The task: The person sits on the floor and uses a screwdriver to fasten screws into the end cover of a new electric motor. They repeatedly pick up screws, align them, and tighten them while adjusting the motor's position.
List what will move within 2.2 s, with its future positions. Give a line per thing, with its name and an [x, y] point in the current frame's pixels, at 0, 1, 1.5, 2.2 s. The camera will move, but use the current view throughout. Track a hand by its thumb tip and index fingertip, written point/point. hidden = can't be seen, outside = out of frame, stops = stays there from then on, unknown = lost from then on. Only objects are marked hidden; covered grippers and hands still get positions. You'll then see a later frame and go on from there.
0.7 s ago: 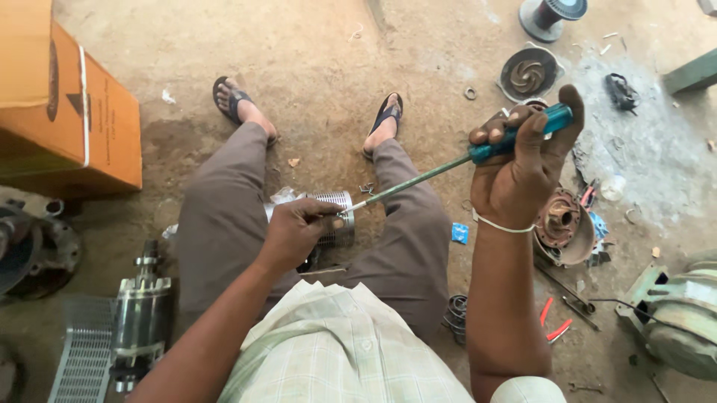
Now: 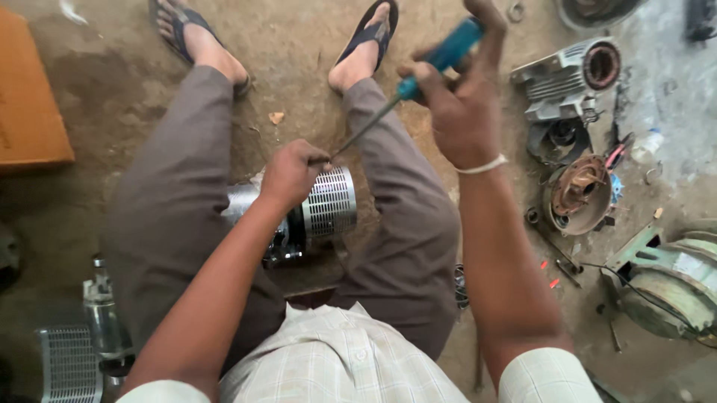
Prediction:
teal-handled screwdriver: [408, 88] [333, 98] [332, 99] [329, 102]
left hand: [325, 165]/[327, 158] [327, 185]/[330, 182] [328, 190]/[330, 187] [318, 189]/[328, 185]
right hand: [425, 70]/[477, 9] [327, 82]/[342, 51] [326, 89]/[339, 53] [322, 113]/[342, 60]

